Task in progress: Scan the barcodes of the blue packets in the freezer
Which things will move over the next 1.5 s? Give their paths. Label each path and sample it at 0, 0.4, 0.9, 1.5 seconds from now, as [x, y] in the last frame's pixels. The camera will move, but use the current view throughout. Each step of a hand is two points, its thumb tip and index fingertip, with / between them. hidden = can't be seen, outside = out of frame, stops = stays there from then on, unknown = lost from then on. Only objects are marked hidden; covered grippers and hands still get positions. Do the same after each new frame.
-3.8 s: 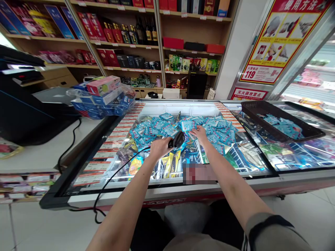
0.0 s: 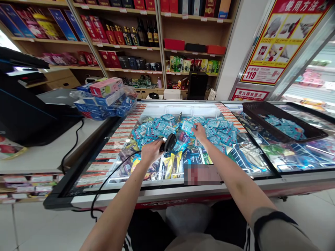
black corded barcode scanner: [170, 143] [178, 141] [178, 141] [169, 143]
small blue packet: [187, 128] [190, 128] [192, 129] [195, 133]
left hand: [164, 150]/[165, 143] [172, 148]/[172, 142] [172, 148]/[172, 142] [163, 150]/[164, 141]
right hand: [193, 128]/[194, 125] [196, 129]/[197, 126] [198, 129]/[199, 126] [194, 139]/[193, 132]

